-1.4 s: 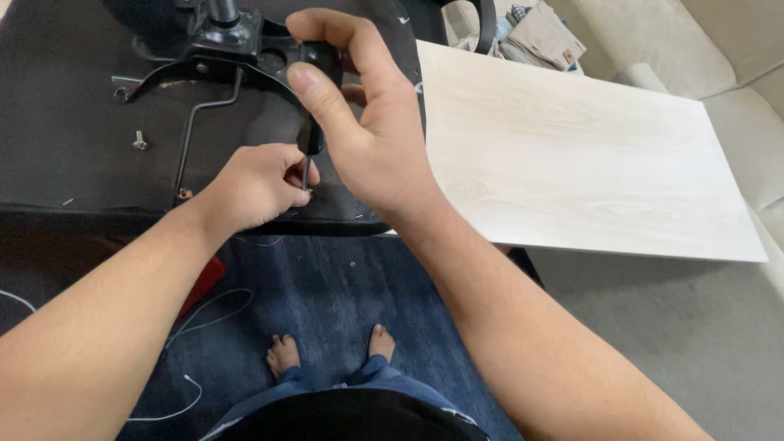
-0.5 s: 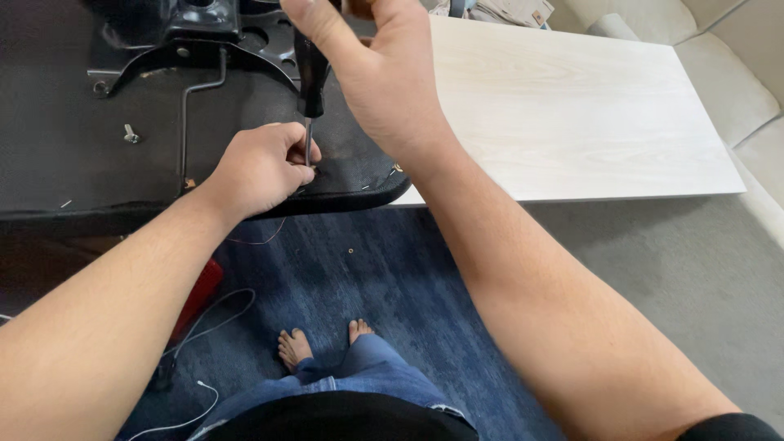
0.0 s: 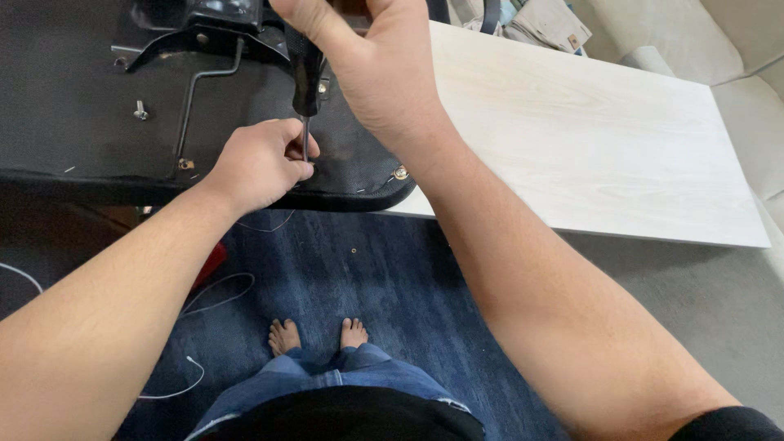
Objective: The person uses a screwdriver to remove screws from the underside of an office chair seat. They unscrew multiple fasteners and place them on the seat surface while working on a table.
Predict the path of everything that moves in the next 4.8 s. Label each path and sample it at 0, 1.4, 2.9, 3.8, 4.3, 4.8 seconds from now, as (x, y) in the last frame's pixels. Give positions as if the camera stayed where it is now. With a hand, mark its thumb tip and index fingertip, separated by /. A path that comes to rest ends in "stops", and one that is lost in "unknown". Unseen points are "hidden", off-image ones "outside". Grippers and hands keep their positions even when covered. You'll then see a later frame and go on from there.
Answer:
black-handled screwdriver: (306, 81) (300, 77) (305, 59) (314, 45) stops
left hand: (308, 171)/(309, 157) (314, 174)/(304, 157) (318, 175)/(307, 158) (335, 68)/(335, 59) (341, 84)/(336, 64) (341, 74)/(330, 62)
right hand: (288, 3)/(290, 5) outside outside outside outside outside

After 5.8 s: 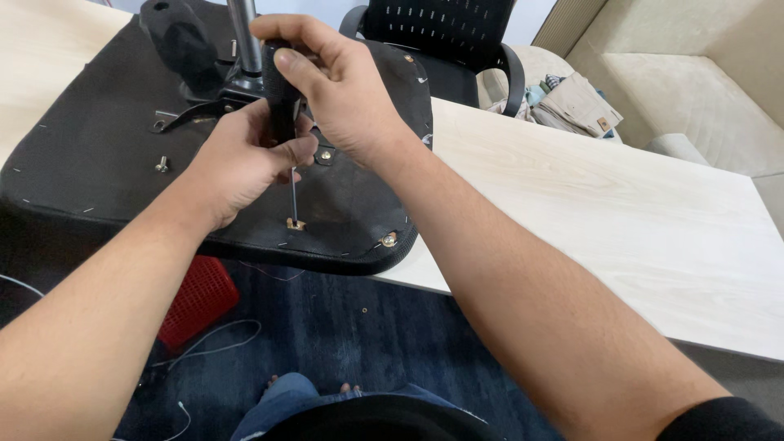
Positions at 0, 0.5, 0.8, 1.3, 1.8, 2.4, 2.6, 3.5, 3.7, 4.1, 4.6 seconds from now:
black-handled screwdriver: (284, 123) (288, 124) (290, 124) (285, 119) (284, 119) (286, 127) (292, 130) (292, 131) (294, 132) (289, 130) (290, 138)
left hand: (317, 142)/(309, 133) (322, 150)/(288, 137) (315, 145)/(301, 136) (311, 138)/(296, 122) (307, 143)/(301, 128) (314, 154)/(307, 132) (321, 164)/(295, 135) (320, 151)/(314, 142) (321, 158)/(301, 143) (315, 156)/(315, 137) (324, 166)/(299, 148)
right hand: (277, 52)/(252, 25) (279, 53)/(263, 40) (274, 57)/(268, 36) (278, 56)/(262, 31) (268, 56)/(242, 23) (278, 60)/(254, 38) (275, 69)/(264, 46) (291, 56)/(263, 41) (281, 60)/(265, 44) (279, 59)/(254, 38) (266, 75)/(250, 57)

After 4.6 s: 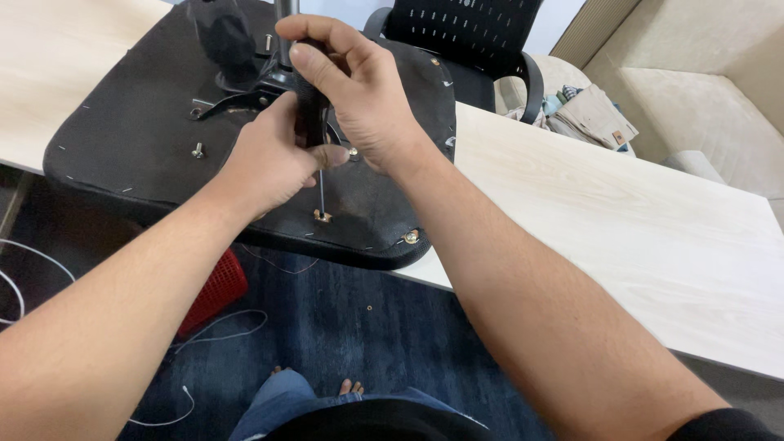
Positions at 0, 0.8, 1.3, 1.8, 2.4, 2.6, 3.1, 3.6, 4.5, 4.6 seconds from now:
left hand: (345, 153)/(320, 134) (349, 140)/(333, 134) (342, 133)/(343, 118) (343, 152)/(310, 128) (343, 145)/(336, 135) (339, 153)/(327, 127) (340, 143)/(333, 129) (343, 152)/(319, 129) (338, 154)/(332, 140) (342, 163)/(329, 139)
right hand: (297, 56)/(281, 37) (315, 43)/(299, 40) (330, 45)/(306, 25) (319, 48)/(296, 18) (308, 52)/(291, 22) (312, 50)/(289, 26) (318, 32)/(292, 37) (298, 59)/(279, 35) (299, 59)/(281, 22) (302, 72)/(294, 43)

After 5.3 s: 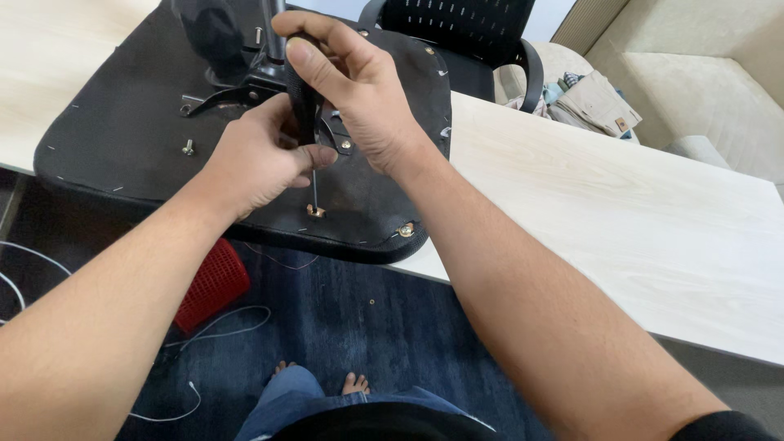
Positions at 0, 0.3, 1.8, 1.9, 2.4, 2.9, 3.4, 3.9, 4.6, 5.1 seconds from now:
black-handled screwdriver: (306, 120) (305, 114) (294, 118) (294, 118) (294, 121) (299, 119) (301, 120) (303, 127) (324, 134) (321, 137)
left hand: (335, 154)/(322, 131) (345, 151)/(316, 121) (336, 146)/(320, 143) (335, 145)/(320, 146) (337, 146)/(319, 150) (344, 145)/(324, 154) (335, 149)/(330, 141) (342, 152)/(322, 152) (311, 216)/(313, 210) (308, 213)/(308, 207)
right hand: (297, 53)/(278, 31) (314, 40)/(282, 22) (278, 49)/(260, 28) (271, 43)/(259, 29) (272, 48)/(266, 41) (280, 37)/(264, 47) (294, 40)/(274, 57) (281, 58)/(291, 63) (307, 91)/(339, 92) (304, 90)/(361, 117)

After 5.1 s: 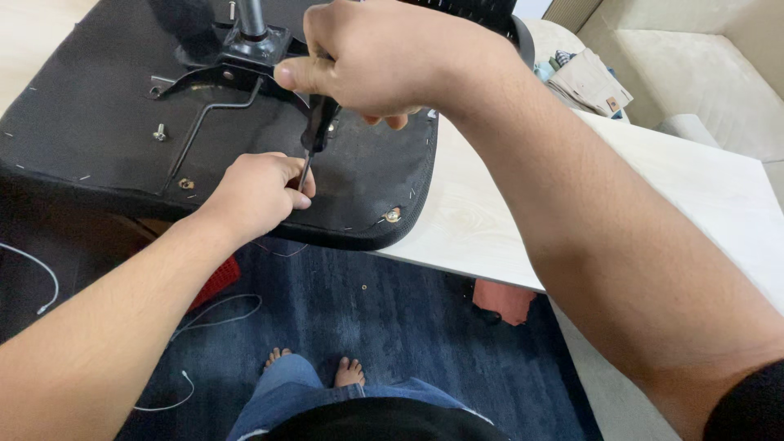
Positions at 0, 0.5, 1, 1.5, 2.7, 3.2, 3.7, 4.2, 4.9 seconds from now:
black-handled screwdriver: (317, 123) (295, 111) (295, 105) (286, 115) (294, 116) (296, 126) (302, 128) (309, 128) (286, 136)
right hand: (299, 73)/(360, 101) (261, 49)/(321, 71) (278, 66)/(283, 55) (269, 92)/(245, 70) (261, 82)/(284, 58) (314, 106)/(277, 83) (293, 101)/(279, 79) (301, 92)/(318, 78) (252, 116)/(226, 86)

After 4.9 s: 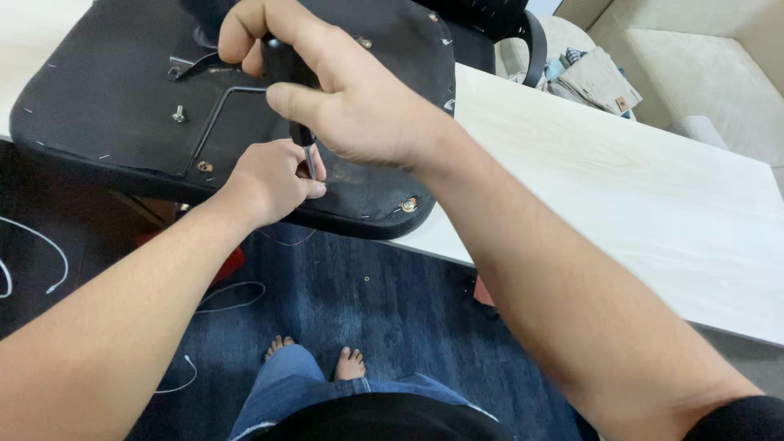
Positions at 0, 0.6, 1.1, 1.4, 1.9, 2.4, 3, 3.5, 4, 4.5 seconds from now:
black-handled screwdriver: (300, 123) (303, 127) (317, 115) (314, 114) (310, 118) (310, 115) (312, 110) (317, 102) (322, 114) (323, 109)
left hand: (319, 191)/(309, 187) (326, 191)/(315, 190) (326, 192)/(317, 184) (326, 194)/(317, 186) (319, 201)/(320, 180) (323, 187)/(326, 175) (329, 184)/(316, 179) (337, 129)/(333, 108) (340, 134)/(333, 104) (336, 129)/(322, 97)
right hand: (272, 98)/(248, 66) (262, 84)/(255, 41) (298, 61)/(297, 36) (310, 53)/(304, 32) (294, 68)/(290, 39) (301, 47)/(299, 64) (297, 42)/(295, 52) (329, 59)/(320, 18) (315, 72)/(318, 44) (315, 61)/(315, 33)

